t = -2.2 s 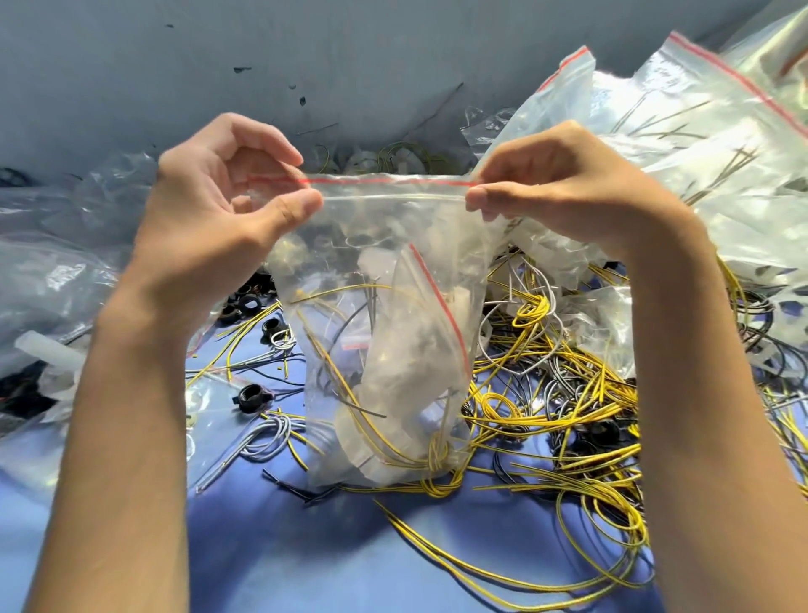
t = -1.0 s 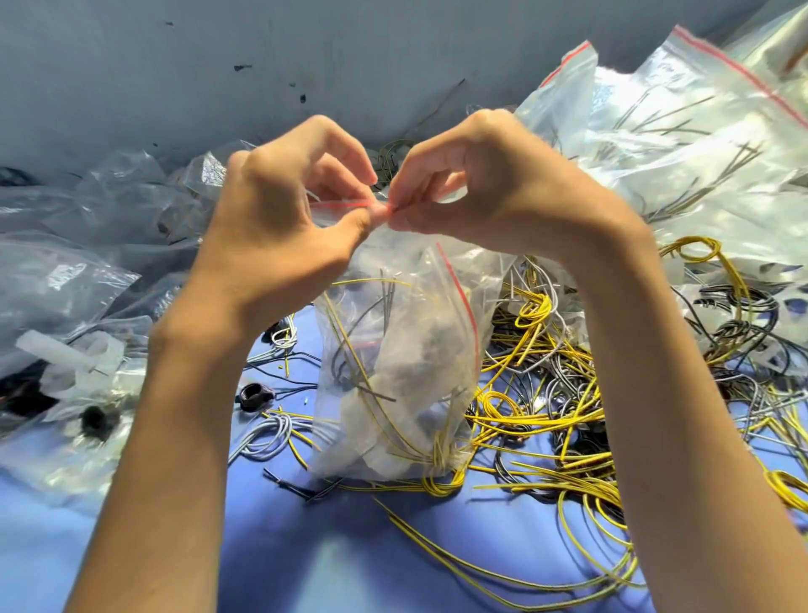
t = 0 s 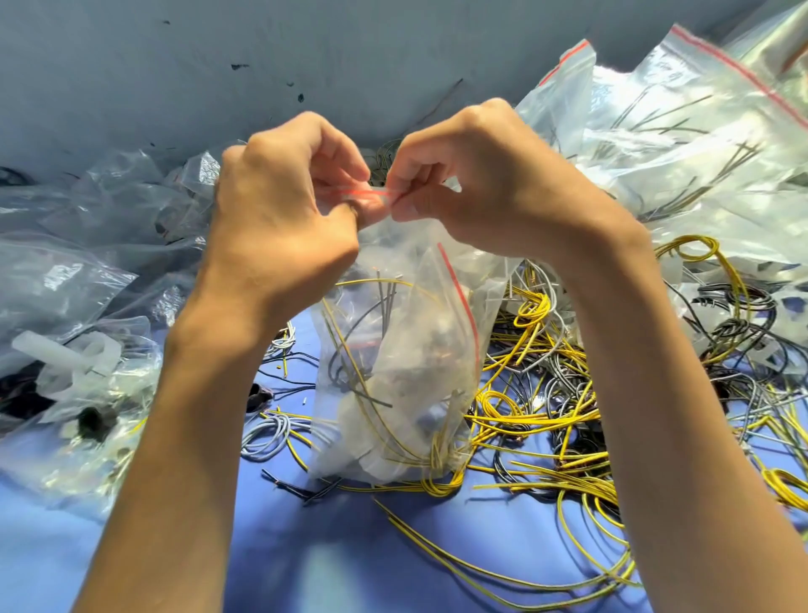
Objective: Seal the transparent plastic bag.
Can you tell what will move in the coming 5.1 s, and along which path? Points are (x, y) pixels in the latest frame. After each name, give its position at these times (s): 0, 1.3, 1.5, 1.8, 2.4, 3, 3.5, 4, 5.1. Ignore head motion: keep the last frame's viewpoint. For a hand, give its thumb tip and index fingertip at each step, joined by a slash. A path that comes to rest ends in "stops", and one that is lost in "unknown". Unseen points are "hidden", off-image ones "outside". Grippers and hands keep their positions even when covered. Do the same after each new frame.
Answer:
filled clear zip bag: (399, 341) (390, 340) (390, 340) (389, 337) (389, 334) (384, 339) (387, 299) (420, 209) (444, 172)
left hand: (386, 200)/(372, 177) (373, 204)/(383, 192) (358, 213)/(380, 206) (343, 196)/(357, 193) (347, 197)/(351, 195) (381, 277)/(351, 288) (365, 187)/(338, 167) (226, 276)/(207, 300) (186, 318)/(184, 349)
right hand: (405, 210)/(381, 210) (427, 215)/(418, 208) (438, 205)/(420, 208) (428, 210)/(420, 207) (444, 196)/(438, 187) (407, 198)/(417, 181) (404, 249)/(430, 246) (452, 173)/(518, 87) (417, 243)/(421, 216)

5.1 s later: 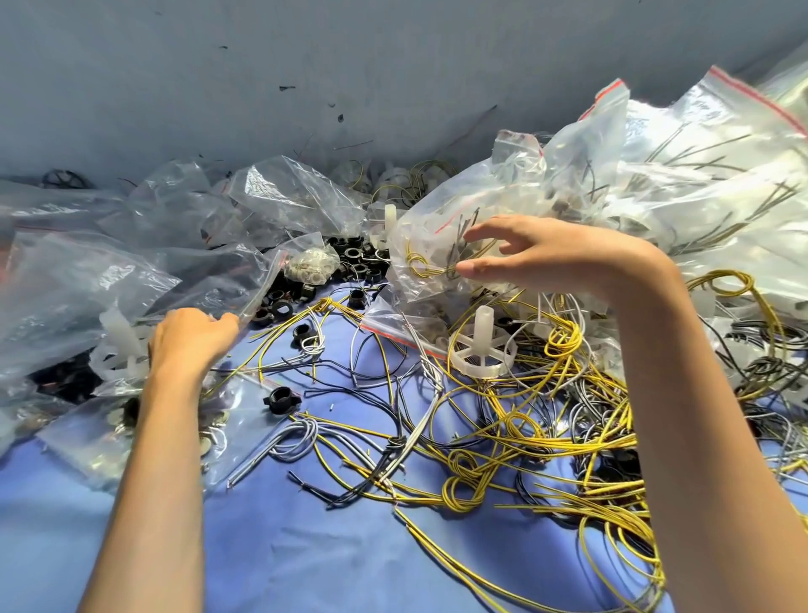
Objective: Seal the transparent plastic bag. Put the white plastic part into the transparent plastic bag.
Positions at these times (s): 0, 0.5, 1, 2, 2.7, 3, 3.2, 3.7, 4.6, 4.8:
small bag of metal parts: hidden hidden hidden (382, 323) (407, 419) stops
clear zip bag with red strip: (252, 288) (252, 288) (252, 288) hidden (266, 278) (288, 267) (321, 261) (351, 329) (373, 291) (376, 296)
left hand: (224, 320)/(220, 349) (190, 360)/(218, 341) (198, 334)/(235, 290) (372, 278)/(392, 211) (262, 326)/(266, 311) (272, 280)/(279, 272) (348, 224)/(341, 243) (423, 266)/(426, 276) (339, 269)/(377, 245) (352, 277)/(381, 256)
right hand: (452, 263)/(454, 237) (452, 277)/(450, 251) (445, 287)/(440, 260) (414, 308)/(432, 304) (425, 295)/(414, 287) (437, 282)/(429, 278) (428, 282)/(419, 271) (406, 225)/(420, 232) (465, 311)/(454, 273) (476, 329)/(463, 311)

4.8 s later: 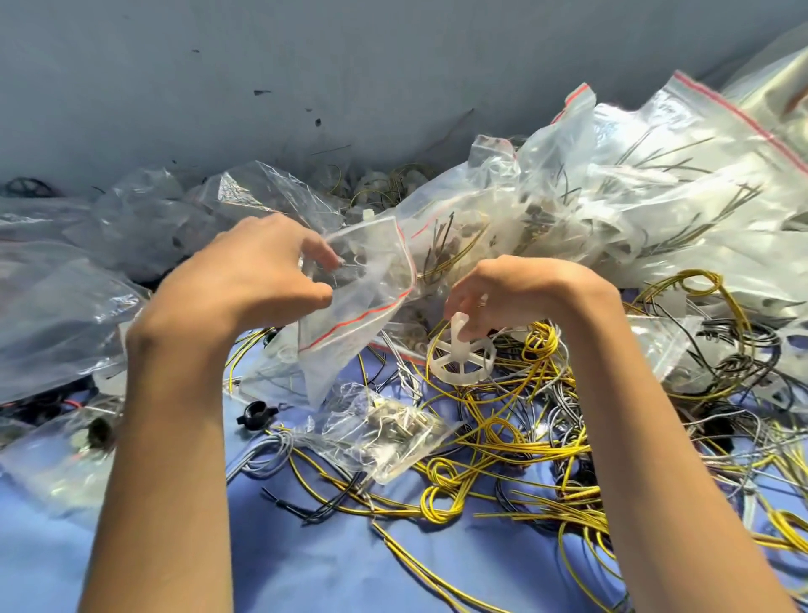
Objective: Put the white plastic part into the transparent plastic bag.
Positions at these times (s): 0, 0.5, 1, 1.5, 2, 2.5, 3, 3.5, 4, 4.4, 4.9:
clear zip bag with red strip: (347, 306) (363, 317) (361, 324) (346, 341) (352, 318) (357, 287) (345, 286) (348, 299) (347, 282) (374, 277) (383, 278)
white plastic wheel with stem: (461, 354) (460, 321) (431, 226) (419, 306) (400, 302) (376, 287) (340, 282) (314, 324) (301, 345) (310, 350) (317, 353)
left hand: (324, 287)/(354, 264) (346, 299)/(375, 273) (359, 312)/(386, 280) (371, 311)/(398, 275) (365, 263)/(391, 244) (346, 217)/(381, 186) (327, 225)/(362, 200) (330, 224)/(373, 201) (309, 189)/(333, 162) (348, 214)/(379, 197) (362, 220)/(398, 201)
right hand: (453, 335)/(440, 317) (463, 285)/(452, 280) (467, 186)/(457, 159) (418, 260)/(405, 256) (372, 258)/(366, 246) (359, 265)/(357, 231) (380, 280)/(366, 221) (373, 268)/(355, 226) (376, 254)/(369, 247) (505, 207)/(497, 212) (627, 288)/(627, 275)

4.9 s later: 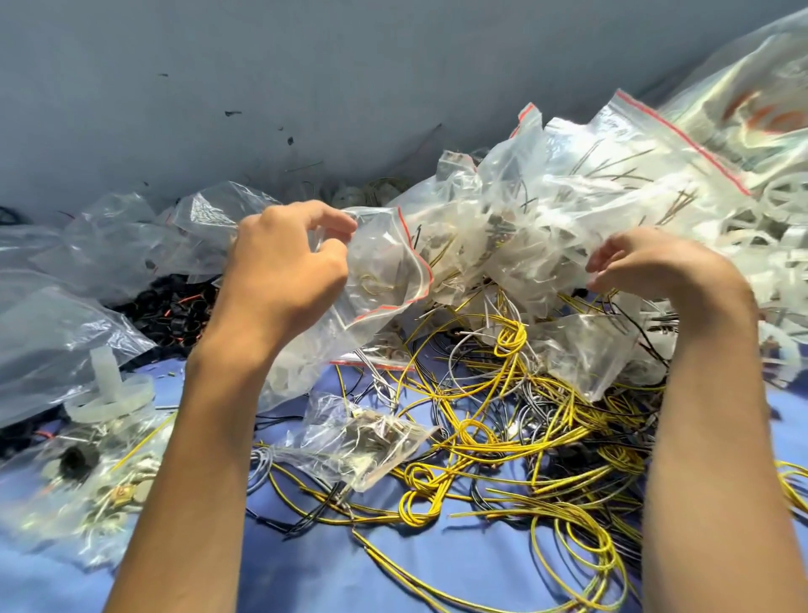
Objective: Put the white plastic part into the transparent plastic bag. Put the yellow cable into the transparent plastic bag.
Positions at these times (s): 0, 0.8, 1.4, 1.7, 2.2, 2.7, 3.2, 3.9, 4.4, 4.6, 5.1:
clear zip bag with red strip: (353, 291) (356, 297) (357, 298) (352, 298) (356, 298) (342, 317) (333, 327) (338, 303) (326, 295) (333, 295) (359, 295)
white plastic wheel with stem: (646, 316) (644, 299) (613, 259) (554, 270) (489, 268) (422, 264) (397, 287) (345, 315) (298, 345) (300, 344) (318, 347)
knotted yellow cable: (629, 285) (629, 285) (629, 285) (629, 285) (629, 285) (629, 285) (629, 285) (629, 285) (629, 285) (629, 285) (666, 305)
left hand: (328, 237)/(362, 217) (335, 241)/(367, 224) (341, 240)/(369, 228) (345, 240)/(370, 229) (351, 235)/(370, 236) (366, 210)/(378, 236) (347, 257)/(373, 228) (314, 238)/(354, 205) (294, 198)/(320, 174) (303, 212)/(326, 182) (331, 236)/(362, 214)
right hand: (586, 289)/(585, 277) (607, 261)/(600, 243) (578, 191)/(568, 168) (536, 209)/(521, 195) (467, 204)/(461, 179) (420, 195)/(404, 188) (388, 226)/(363, 229) (351, 240)/(339, 236) (355, 273)/(345, 282) (402, 282)/(389, 256) (604, 310)/(571, 281)

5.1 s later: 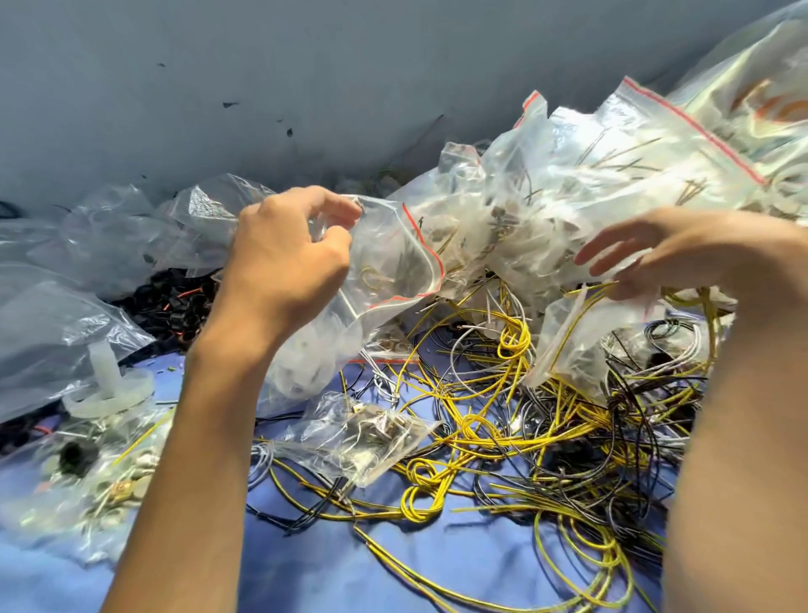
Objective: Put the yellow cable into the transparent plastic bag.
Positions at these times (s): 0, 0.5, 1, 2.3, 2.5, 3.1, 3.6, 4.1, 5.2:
clear zip bag with red strip: (360, 288) (366, 290) (365, 324) (366, 318) (360, 308) (356, 325) (360, 326) (355, 319) (349, 311)
white plastic wheel with stem: (318, 341) (326, 342) (325, 352) (318, 357) (315, 354) (319, 359) (317, 360) (318, 359) (315, 353)
knotted yellow cable: (675, 297) (611, 235) (442, 275) (407, 214) (384, 195) (383, 208) (385, 209) (367, 192) (351, 223)
left hand: (332, 227)/(363, 205) (357, 229)/(383, 216) (399, 207)/(410, 268) (396, 232)/(404, 264) (364, 205)/(381, 233) (369, 209)/(382, 242) (374, 223)/(385, 233) (358, 218)/(367, 245) (334, 175)/(365, 235)
right hand: (610, 303)/(576, 274) (533, 212)/(521, 192) (386, 225)/(394, 241) (381, 204)/(376, 212) (389, 193)/(393, 209) (353, 222)/(339, 268) (350, 227)/(355, 257) (352, 236)/(364, 236) (361, 289)/(356, 242)

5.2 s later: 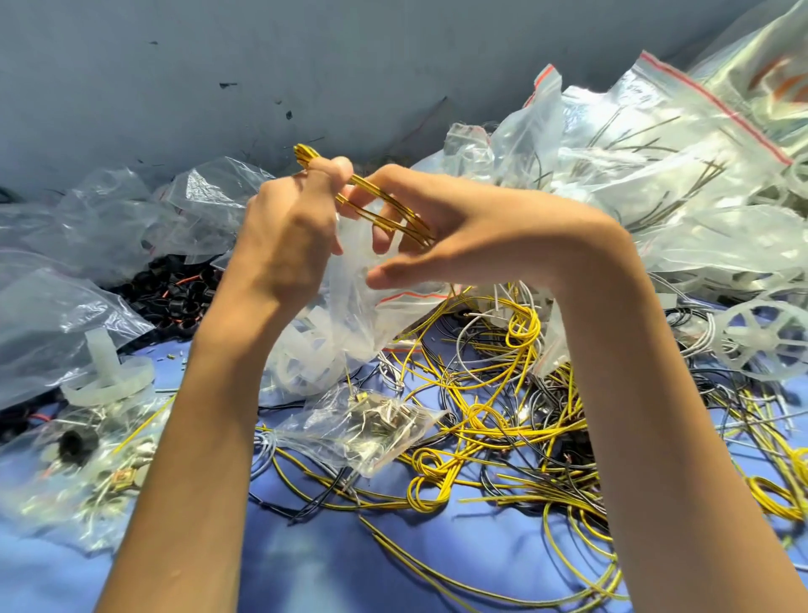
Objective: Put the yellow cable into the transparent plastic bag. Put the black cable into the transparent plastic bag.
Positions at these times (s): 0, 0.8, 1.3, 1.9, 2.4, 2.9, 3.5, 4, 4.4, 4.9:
clear zip bag with red strip: (353, 297) (355, 288) (346, 318) (358, 302) (354, 308) (355, 289) (354, 287) (357, 289) (359, 290) (365, 293)
white plastic wheel with stem: (297, 356) (292, 358) (308, 362) (329, 374) (328, 375) (321, 371) stops
white plastic wheel with stem: (318, 341) (311, 345) (331, 350) (343, 359) (342, 361) (334, 355) stops
knotted yellow cable: (360, 196) (410, 217) (376, 269) (342, 321) (331, 327) (321, 312) (322, 312) (326, 313) (328, 316) (333, 321)
dark gray cable: hidden hidden hidden hidden hidden (487, 332) (492, 327) (518, 292) (531, 222) (527, 190)
left hand: (338, 152)/(370, 217) (357, 213)/(366, 200) (378, 220)/(411, 207) (354, 216)/(400, 197) (358, 212)/(400, 191) (315, 184)/(334, 165) (314, 190)/(337, 170) (324, 193)/(347, 175) (328, 198)/(353, 175) (371, 204)/(382, 190)
right hand: (366, 274)/(360, 225) (462, 204)/(426, 212) (387, 281)/(376, 296) (415, 311)/(366, 270) (374, 296)/(372, 309) (475, 258)/(494, 269) (511, 300)/(518, 293) (508, 255)/(493, 235) (529, 162)/(513, 159) (503, 104)/(488, 97)

